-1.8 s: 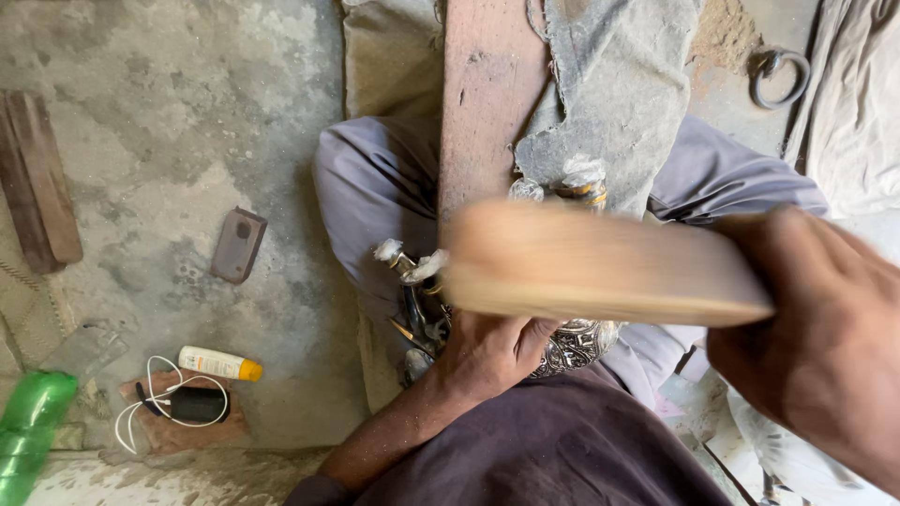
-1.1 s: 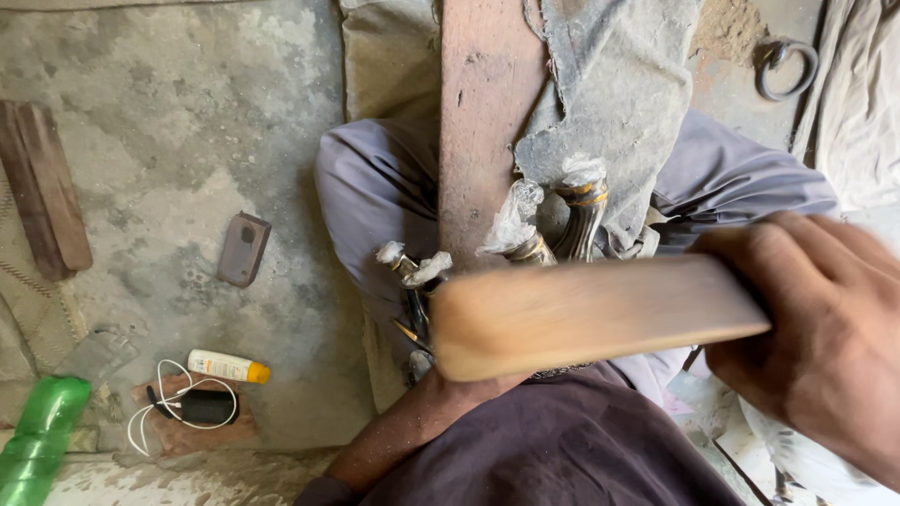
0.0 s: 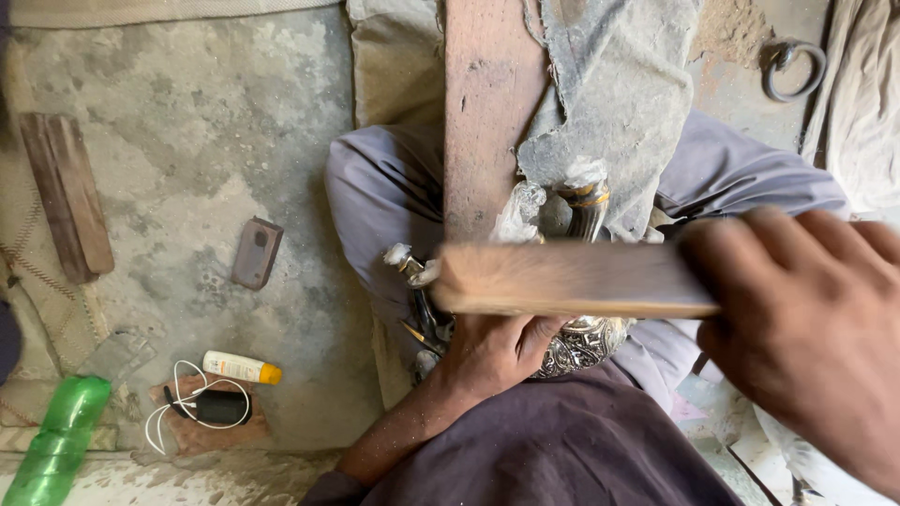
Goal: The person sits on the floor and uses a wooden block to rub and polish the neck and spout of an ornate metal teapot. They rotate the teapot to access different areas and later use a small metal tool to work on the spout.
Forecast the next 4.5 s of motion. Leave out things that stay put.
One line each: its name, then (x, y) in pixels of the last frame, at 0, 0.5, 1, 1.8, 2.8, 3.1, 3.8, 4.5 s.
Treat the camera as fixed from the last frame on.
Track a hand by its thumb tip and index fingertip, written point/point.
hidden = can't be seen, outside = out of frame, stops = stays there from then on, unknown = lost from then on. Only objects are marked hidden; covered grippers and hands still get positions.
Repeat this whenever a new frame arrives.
wooden mallet block: (591, 280) (675, 427) (571, 352) (601, 224) (620, 204) (632, 221) (699, 218) outside
left hand: (561, 323)/(557, 294) (583, 440)/(575, 410) (515, 395)/(513, 372) (540, 293)/(537, 265) (563, 273)/(563, 251) (585, 279)/(583, 259) (639, 279)/(633, 253) (750, 338)/(717, 330)
right hand: (720, 315)/(703, 244) (814, 482)/(816, 403) (726, 397)/(712, 298) (686, 257)/(673, 174) (714, 221)/(706, 143) (732, 237)/(712, 163) (841, 246)/(846, 155) outside

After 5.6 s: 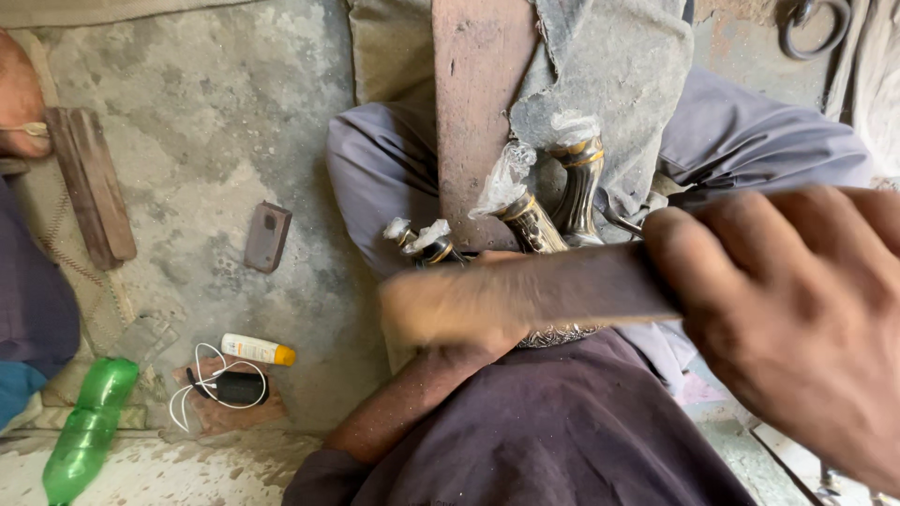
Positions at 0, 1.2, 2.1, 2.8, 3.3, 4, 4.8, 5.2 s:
wooden mallet block: (555, 292) (398, 240) (346, 223) (378, 215) (309, 230) (374, 197) (378, 221) (374, 222)
left hand: (542, 297)/(533, 263) (456, 259)/(448, 229) (424, 253)/(425, 229) (379, 251)/(365, 222) (330, 235)/(322, 223) (381, 233)/(372, 205) (390, 233)/(390, 214) (394, 232)/(394, 219)
right hand: (674, 287)/(655, 221) (517, 212)/(489, 157) (457, 199)/(435, 119) (478, 223)/(443, 137) (403, 211)/(348, 128) (464, 204)/(425, 129) (455, 201)/(428, 138) (450, 209)/(422, 138)

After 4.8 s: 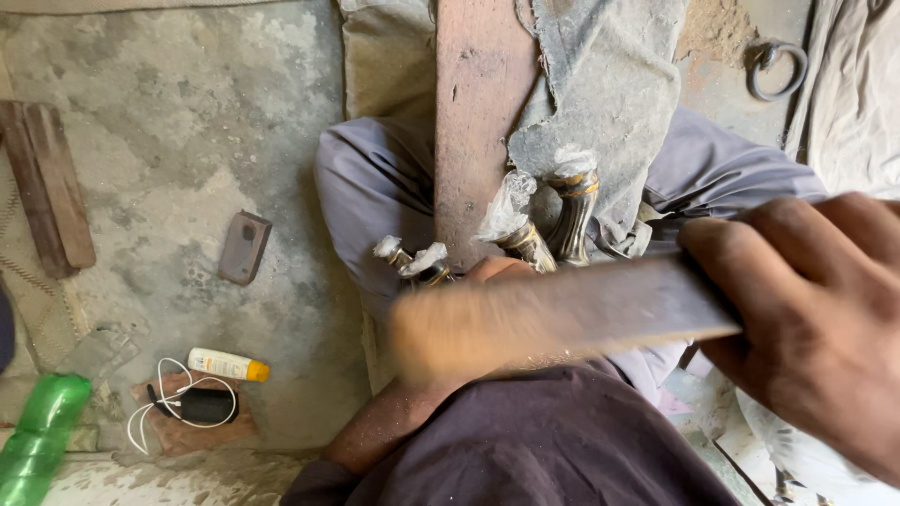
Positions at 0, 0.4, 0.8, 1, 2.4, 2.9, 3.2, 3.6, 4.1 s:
wooden mallet block: (577, 316) (569, 317) (563, 332) (554, 311) (611, 223) (560, 288) (542, 260) (554, 271) (552, 231)
left hand: (528, 305)/(530, 282) (534, 304)/(532, 288) (532, 305)/(529, 277) (533, 307)/(530, 281) (526, 298)/(509, 275) (522, 293)/(514, 271) stops
right hand: (690, 305)/(688, 232) (683, 314)/(674, 229) (684, 304)/(669, 226) (676, 301)/(661, 225) (685, 292)/(706, 220) (644, 287)/(620, 202) (639, 288)/(620, 217) (622, 291)/(604, 232) (633, 271)/(622, 178)

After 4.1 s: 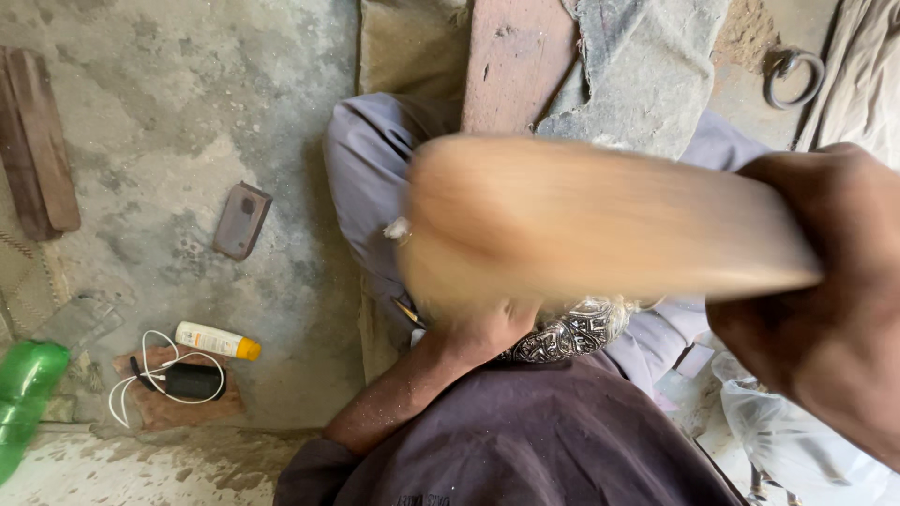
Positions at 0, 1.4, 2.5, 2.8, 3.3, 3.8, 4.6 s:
wooden mallet block: (619, 225) (684, 255) (803, 230) (751, 216) (754, 154) (598, 327) (594, 316)
small metal chisel: hidden (571, 275) (595, 212) (572, 218) (536, 228) hidden hidden
left hand: (552, 287)/(547, 267) (587, 295)/(572, 291) (618, 234)/(601, 205) (607, 235)/(604, 203) (579, 228)/(552, 226) (571, 254)/(564, 248) (571, 234)/(556, 243)
right hand: (710, 278)/(718, 171) (774, 258)/(792, 245) (745, 258)/(769, 252) (817, 243)/(844, 198) (852, 207)/(889, 123) (680, 267)/(697, 231) (663, 290)/(698, 237)

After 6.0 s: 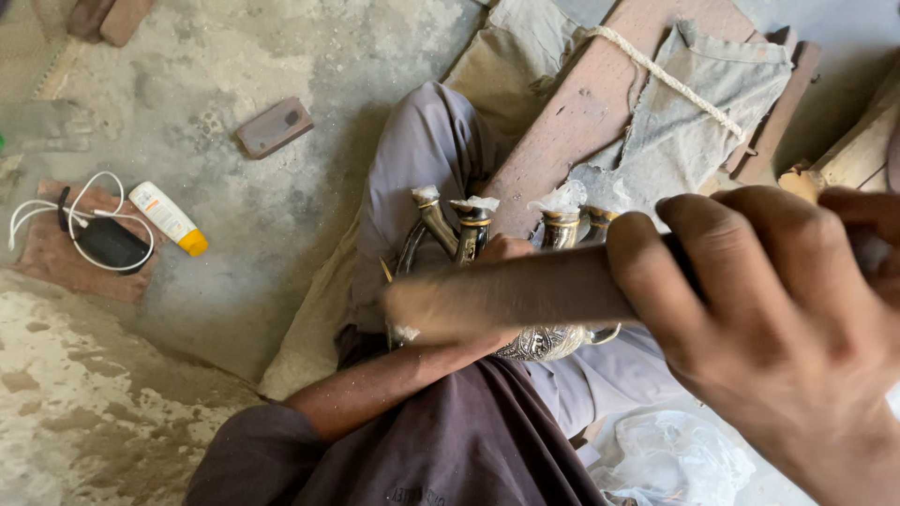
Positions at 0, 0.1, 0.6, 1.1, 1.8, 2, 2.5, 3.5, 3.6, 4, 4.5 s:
wooden mallet block: (534, 292) (523, 340) (583, 253) (709, 227) (678, 251) (672, 260) (800, 205) (723, 221) (670, 236) (746, 210) (667, 220)
small metal chisel: hidden (516, 263) (538, 246) (562, 227) (574, 224) (578, 223) (586, 221) (555, 225) (554, 226) (548, 230) hidden
left hand: (556, 274)/(540, 257) (554, 258)/(535, 246) (545, 266)/(533, 261) (568, 244)/(571, 214) (553, 252)/(555, 228) (558, 252)/(559, 234) (588, 242)/(596, 206) (565, 245)/(557, 215) (556, 245)/(550, 220) (556, 247)/(551, 221) (542, 250)/(536, 235)
right hand: (649, 261)/(655, 227) (627, 266)/(645, 227) (652, 250)/(701, 231) (788, 296)/(806, 212) (770, 305)/(774, 225) (762, 326)/(772, 247) (766, 288)/(830, 209) (765, 270)/(799, 185) (759, 286)/(761, 196) (758, 292)/(761, 212) (752, 269)/(783, 197)

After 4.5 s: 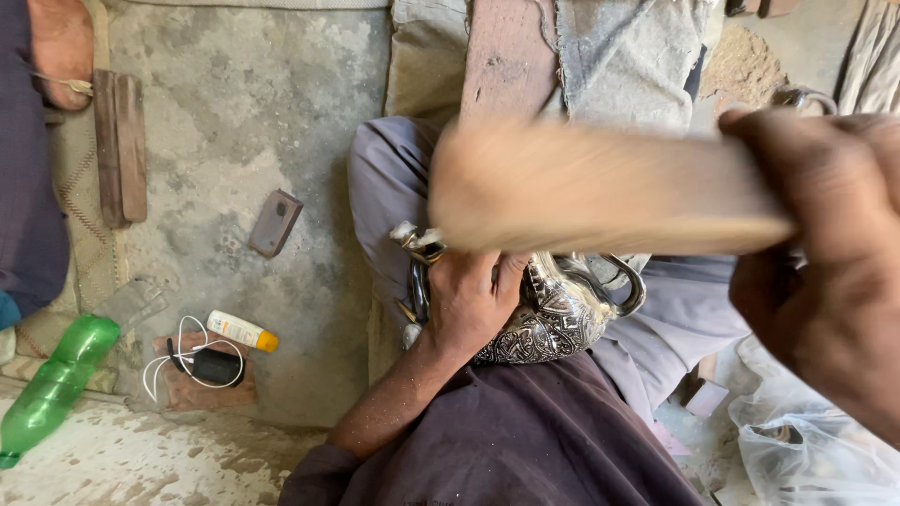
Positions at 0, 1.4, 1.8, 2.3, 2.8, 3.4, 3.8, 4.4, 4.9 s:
wooden mallet block: (619, 190) (605, 365) (605, 365) (605, 365) (605, 365) (667, 351) (744, 260) (701, 195) (760, 149)
small metal chisel: hidden (507, 242) (507, 219) (498, 215) (437, 232) (445, 220) (516, 211) (528, 209) (531, 205)
left hand: (526, 250)/(512, 238) (537, 255)/(513, 236) (531, 235)/(507, 218) (528, 228)/(509, 222) (478, 241)/(458, 229) (486, 235)/(460, 219) (532, 233)/(525, 198) (535, 234)/(530, 199) (537, 232)/(534, 193)
right hand: (760, 207)/(744, 112) (733, 329)/(762, 313) (747, 286)/(767, 270) (729, 284)/(740, 269) (619, 282)/(638, 251) (661, 312)/(646, 286) (709, 327)/(723, 298) (764, 217)/(790, 125) (782, 209)/(785, 130)

